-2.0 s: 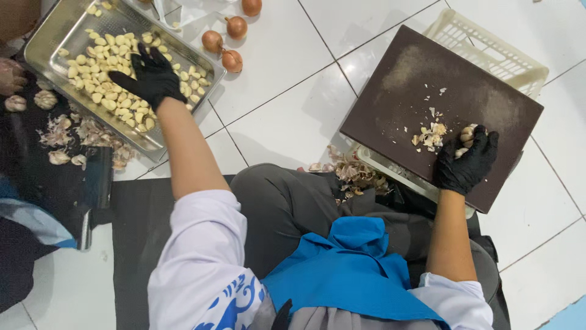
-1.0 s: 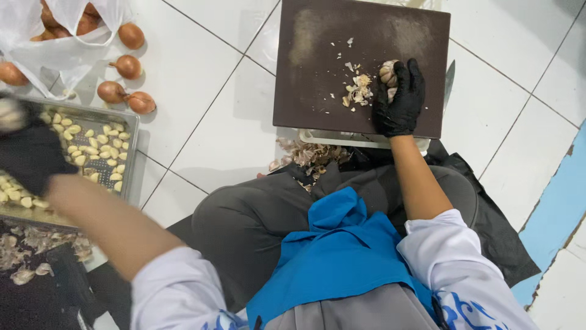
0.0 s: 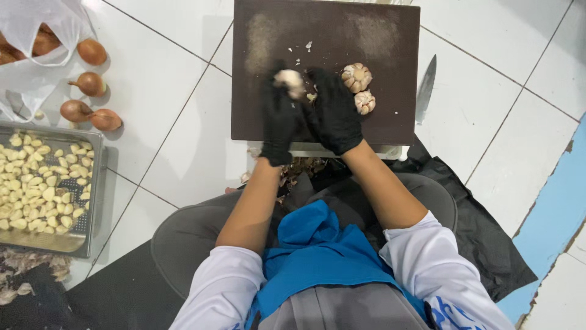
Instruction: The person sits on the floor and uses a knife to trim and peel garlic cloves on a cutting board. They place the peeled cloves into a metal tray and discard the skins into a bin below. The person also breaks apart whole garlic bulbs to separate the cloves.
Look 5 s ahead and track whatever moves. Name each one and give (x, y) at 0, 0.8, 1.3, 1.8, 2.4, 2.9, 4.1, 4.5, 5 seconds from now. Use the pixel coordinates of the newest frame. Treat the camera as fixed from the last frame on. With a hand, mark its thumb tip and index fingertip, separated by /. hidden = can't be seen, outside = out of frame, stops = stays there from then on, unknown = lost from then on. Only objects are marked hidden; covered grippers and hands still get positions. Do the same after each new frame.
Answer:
whitish garlic bulb: (290, 82) (308, 84) (324, 77) (313, 84) (311, 84) (313, 88) (307, 90) (308, 88) (301, 91)
left hand: (287, 85)/(286, 67) (306, 93)/(300, 69) (296, 91)/(295, 69) (311, 88)/(311, 70) (307, 89)/(308, 77) (312, 95)/(313, 76) (309, 90)/(312, 83) (307, 90)/(310, 78) (306, 94)/(307, 80)
right hand: (302, 107)/(305, 79) (302, 93)/(305, 75) (325, 79)/(322, 66) (319, 89)/(316, 78) (315, 91)/(315, 77) (317, 88)/(314, 82) (318, 94)/(314, 87) (322, 89)/(319, 71) (321, 175)/(318, 169)

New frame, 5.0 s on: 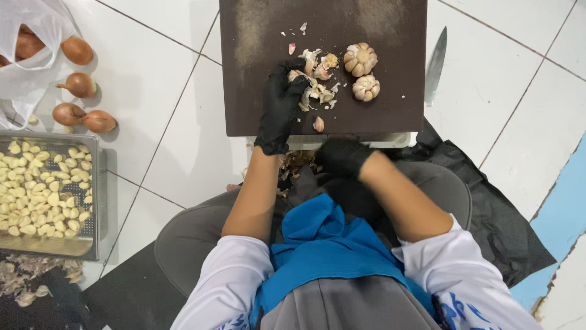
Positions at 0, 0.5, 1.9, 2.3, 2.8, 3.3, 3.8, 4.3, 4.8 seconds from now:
whitish garlic bulb: (297, 77) (295, 75) (312, 74) (311, 74) (311, 75) (312, 75) (314, 69) hidden hidden
large pinkish garlic bulb: (360, 59) (360, 59) (360, 59) (360, 59) (360, 59) (360, 59) (360, 59) (363, 56) (311, 70)
left hand: (302, 79)/(302, 64) (298, 78)/(298, 60) (311, 80)/(305, 68) (307, 79)/(304, 68) (313, 81)/(310, 71) (299, 82)/(308, 75) (303, 76)/(304, 60) (289, 78)/(287, 49) (307, 77)/(303, 52)
right hand: (324, 163)/(321, 156) (303, 162)/(304, 155) (312, 71)/(314, 63) (313, 70)/(307, 61) (320, 70)/(319, 64) (310, 71)/(314, 69) (321, 63)/(327, 50) (355, 65)/(367, 33) (314, 89)/(312, 55)

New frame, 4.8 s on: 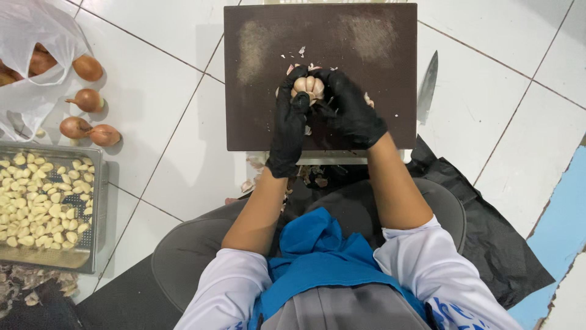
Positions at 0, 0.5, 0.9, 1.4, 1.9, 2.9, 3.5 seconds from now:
left hand: (305, 94)/(302, 71) (309, 101)/(299, 76) (318, 108)/(316, 88) (303, 97)/(303, 82) (302, 94)/(301, 79) (308, 97)/(305, 83) (304, 94)/(307, 87)
right hand: (312, 105)/(310, 74) (314, 98)/(306, 82) (319, 94)/(313, 76) (302, 106)/(306, 82) (303, 104)/(307, 82) (315, 95)/(315, 77) (306, 97)/(309, 83)

